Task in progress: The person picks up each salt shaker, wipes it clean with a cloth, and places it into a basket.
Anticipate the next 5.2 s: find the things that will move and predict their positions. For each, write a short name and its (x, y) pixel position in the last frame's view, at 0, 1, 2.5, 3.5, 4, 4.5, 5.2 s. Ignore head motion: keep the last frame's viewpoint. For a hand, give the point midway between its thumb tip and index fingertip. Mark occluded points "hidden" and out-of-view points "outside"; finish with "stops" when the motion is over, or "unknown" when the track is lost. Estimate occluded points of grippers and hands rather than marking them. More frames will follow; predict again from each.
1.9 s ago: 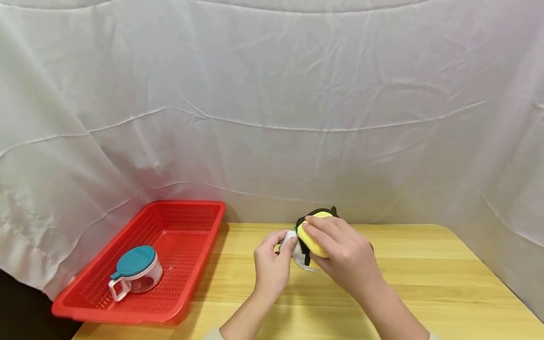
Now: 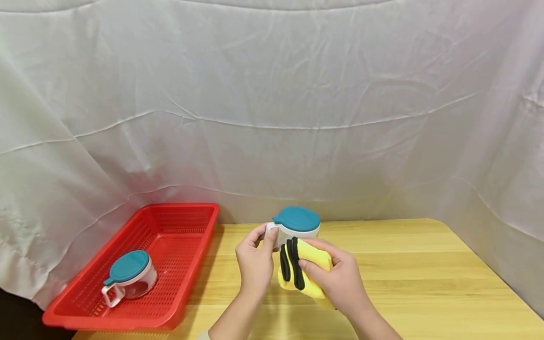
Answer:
yellow cloth with black trim: (304, 267) (309, 262) (299, 268) (307, 260) (305, 262) (312, 258) (309, 260)
right hand: (300, 252) (305, 249) (298, 256) (306, 249) stops

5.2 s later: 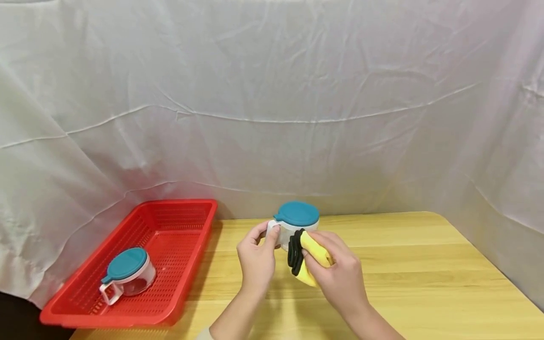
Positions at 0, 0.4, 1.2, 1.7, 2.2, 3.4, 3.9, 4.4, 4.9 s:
clear salt jar with teal lid: (297, 226) (292, 225) (289, 222) (295, 226) (289, 224) (292, 229) (292, 230) (283, 225) (289, 232)
yellow cloth with black trim: (308, 255) (323, 245) (304, 260) (332, 239) (315, 251) (327, 248) (321, 262) (318, 260) (322, 253)
left hand: (279, 224) (273, 220) (267, 217) (272, 218) (269, 217) (270, 217) (270, 216) (262, 213) (268, 216)
right hand: (306, 244) (322, 233) (303, 248) (329, 229) (315, 239) (324, 234) (314, 242) (312, 243) (316, 241)

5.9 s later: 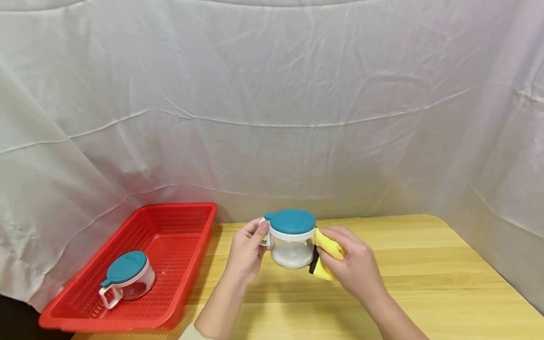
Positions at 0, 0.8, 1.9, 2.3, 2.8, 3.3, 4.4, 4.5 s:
clear salt jar with teal lid: (292, 238) (284, 237) (289, 249) (288, 250) (291, 255) (289, 258) (290, 268) (289, 264)
yellow cloth with black trim: (326, 253) (321, 255) (327, 251) (322, 258) (325, 257) (320, 269) stops
left hand: (272, 221) (265, 219) (273, 224) (272, 223) (275, 228) (275, 231) stops
right hand: (320, 241) (316, 246) (321, 241) (313, 246) (313, 246) (307, 257) stops

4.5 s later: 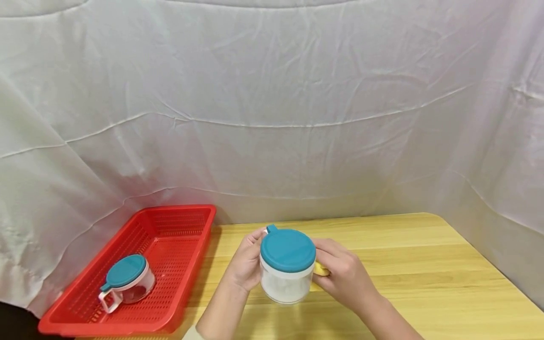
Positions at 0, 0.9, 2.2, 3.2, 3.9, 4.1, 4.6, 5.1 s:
clear salt jar with teal lid: (287, 264) (279, 235) (297, 238) (295, 236) (287, 232) (293, 232) (282, 229) (288, 230)
yellow cloth with black trim: (320, 269) (310, 256) (290, 288) (293, 282) (311, 257) (305, 262) (314, 255) (304, 264)
left hand: (275, 234) (258, 216) (277, 226) (277, 226) (273, 225) (278, 229) (266, 223) (272, 227)
right hand: (303, 259) (306, 255) (286, 280) (288, 267) (308, 245) (305, 248) (311, 244) (301, 251)

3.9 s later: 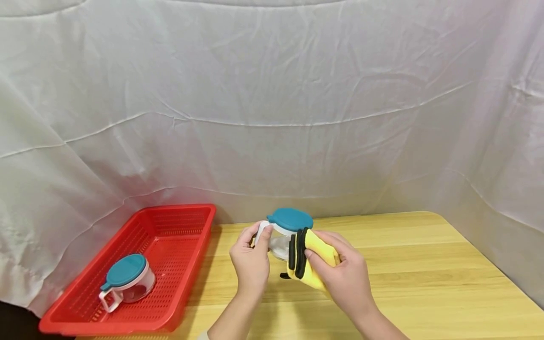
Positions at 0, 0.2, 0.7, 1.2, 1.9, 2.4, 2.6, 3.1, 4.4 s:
yellow cloth with black trim: (310, 256) (305, 261) (313, 254) (303, 262) (315, 253) (306, 262) (314, 254) (330, 241) (339, 258)
right hand: (308, 243) (304, 247) (310, 243) (301, 250) (311, 242) (304, 247) (312, 241) (328, 231) (337, 242)

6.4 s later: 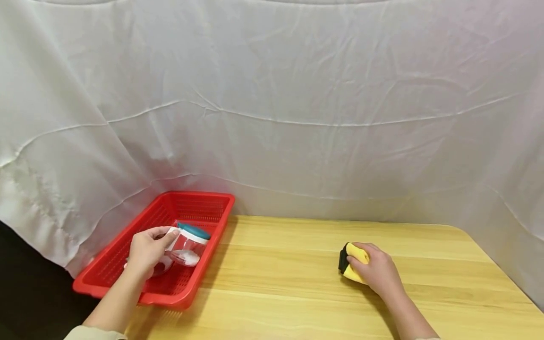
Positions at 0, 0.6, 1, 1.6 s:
yellow cloth with black trim: hidden (365, 259) (383, 256) (384, 257)

